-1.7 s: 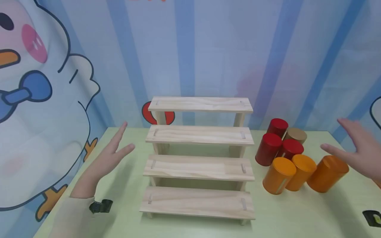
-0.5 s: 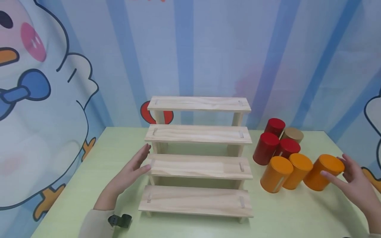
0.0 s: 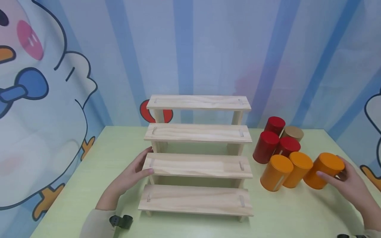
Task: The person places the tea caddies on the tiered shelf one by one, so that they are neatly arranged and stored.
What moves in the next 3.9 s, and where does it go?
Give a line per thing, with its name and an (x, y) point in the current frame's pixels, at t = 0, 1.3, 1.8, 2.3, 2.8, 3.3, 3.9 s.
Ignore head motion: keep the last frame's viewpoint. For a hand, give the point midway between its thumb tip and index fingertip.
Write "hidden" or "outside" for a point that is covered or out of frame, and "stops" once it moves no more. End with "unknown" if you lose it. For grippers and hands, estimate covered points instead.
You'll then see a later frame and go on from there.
orange tea caddy: (323, 171) (331, 163) (343, 142) (326, 122) (289, 112) (248, 110) (210, 103)
right hand: (313, 159) (320, 154) (327, 135) (314, 115) (277, 109) (240, 108) (205, 101)

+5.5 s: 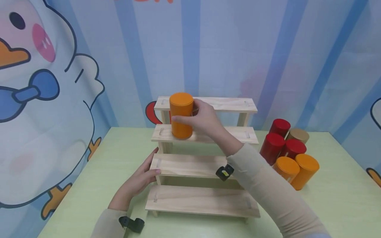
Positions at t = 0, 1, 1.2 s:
right hand: (178, 112) (179, 113) (185, 106)

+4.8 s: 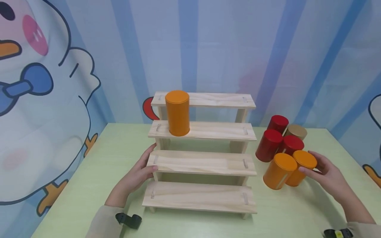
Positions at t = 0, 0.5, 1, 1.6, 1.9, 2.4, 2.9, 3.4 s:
orange tea caddy: (301, 167) (302, 167) (303, 166) (319, 157) (325, 145) (313, 124) (278, 116) (246, 111)
right hand: (295, 155) (293, 157) (295, 155) (312, 146) (319, 135) (310, 113) (275, 105) (243, 99)

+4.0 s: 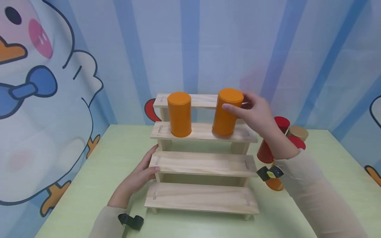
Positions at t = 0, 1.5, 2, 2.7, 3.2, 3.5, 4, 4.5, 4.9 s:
orange tea caddy: (276, 182) (276, 182) (276, 182) (276, 182) (276, 182) (276, 182) (281, 171) stops
right hand: (225, 101) (221, 105) (245, 100) (287, 126) (284, 149) (280, 155) (277, 159) stops

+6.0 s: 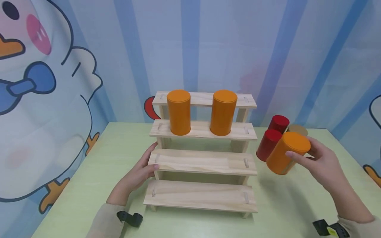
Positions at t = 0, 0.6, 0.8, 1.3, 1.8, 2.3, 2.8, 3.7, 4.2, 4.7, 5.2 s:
orange tea caddy: (288, 153) (284, 145) (278, 144) (255, 142) (233, 143) (211, 144) (193, 145) (187, 146) stops
right hand: (283, 143) (281, 133) (275, 132) (251, 132) (230, 130) (207, 133) (190, 134) (184, 136) (183, 135) (187, 133) (208, 128)

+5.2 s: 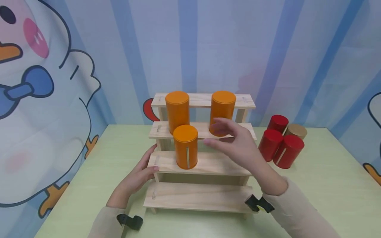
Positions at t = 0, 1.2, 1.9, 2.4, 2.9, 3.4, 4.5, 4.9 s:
red tea caddy: (288, 151) (288, 151) (288, 151) (288, 151) (289, 153) (289, 152) (296, 151) (294, 149)
right hand: (207, 129) (284, 127) (293, 131) (292, 135) (287, 139) (286, 139) (292, 136) (292, 132)

